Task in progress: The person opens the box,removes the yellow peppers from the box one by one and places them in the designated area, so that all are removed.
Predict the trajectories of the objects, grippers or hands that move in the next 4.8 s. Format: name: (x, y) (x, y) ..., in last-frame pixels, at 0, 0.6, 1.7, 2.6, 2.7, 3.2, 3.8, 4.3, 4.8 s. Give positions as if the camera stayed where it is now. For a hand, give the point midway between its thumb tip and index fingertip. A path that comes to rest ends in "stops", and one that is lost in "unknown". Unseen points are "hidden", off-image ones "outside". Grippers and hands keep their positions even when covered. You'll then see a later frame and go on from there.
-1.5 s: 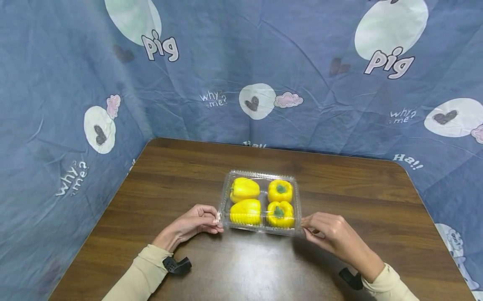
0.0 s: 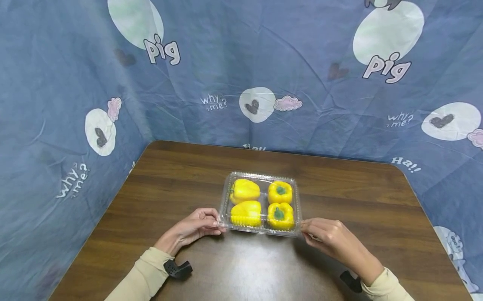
clear plastic clamshell box: (261, 205) (261, 206) (261, 205) (262, 200) (262, 199) (261, 196) stops
right hand: (295, 233) (295, 233) (300, 217) (297, 169) (296, 166) (292, 160) (287, 164) (286, 167) (285, 170)

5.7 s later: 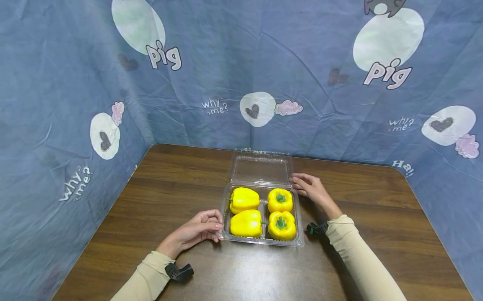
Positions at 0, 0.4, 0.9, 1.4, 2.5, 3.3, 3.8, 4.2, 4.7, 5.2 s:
right hand: (285, 176) (288, 178) (288, 184) (286, 188) (255, 187) (232, 201) (231, 202) (230, 202) (231, 200) (236, 194)

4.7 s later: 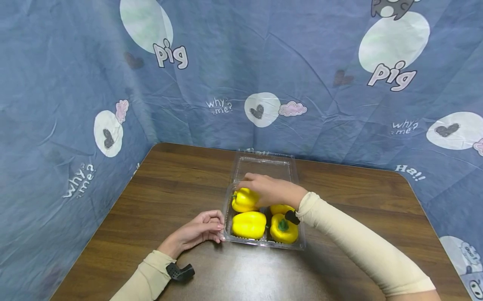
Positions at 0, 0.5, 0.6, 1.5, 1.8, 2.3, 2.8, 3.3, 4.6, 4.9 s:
yellow bell pepper: (246, 199) (247, 195) (248, 194) (268, 187) (278, 184) (295, 184) (308, 188) (318, 195) (325, 201) (325, 201)
right hand: (236, 199) (241, 194) (243, 192) (265, 184) (276, 181) (293, 181) (307, 185) (316, 192) (325, 199) (325, 198)

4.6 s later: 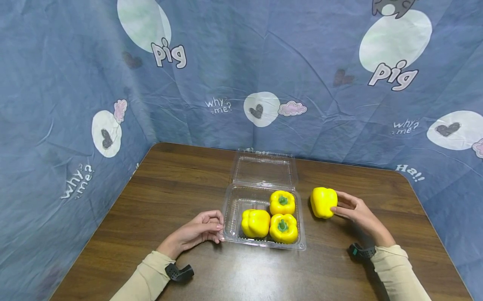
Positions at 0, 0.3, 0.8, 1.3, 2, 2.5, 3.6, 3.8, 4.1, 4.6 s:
right hand: (324, 200) (324, 199) (323, 196) (326, 185) (314, 186) (313, 196) (287, 190) (278, 189) (263, 189) (233, 211)

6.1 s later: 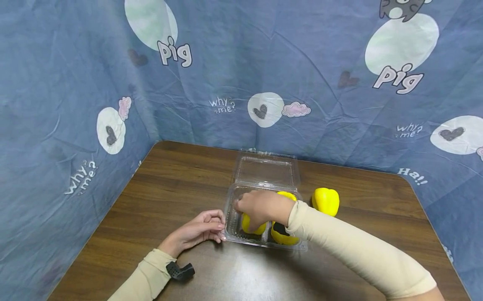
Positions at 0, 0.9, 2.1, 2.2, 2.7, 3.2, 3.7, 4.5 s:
yellow bell pepper: (254, 222) (255, 218) (253, 206) (252, 204) (256, 203) (264, 200) (279, 195) (314, 190)
right hand: (240, 222) (242, 219) (242, 205) (243, 205) (249, 201) (258, 197) (275, 191) (313, 185)

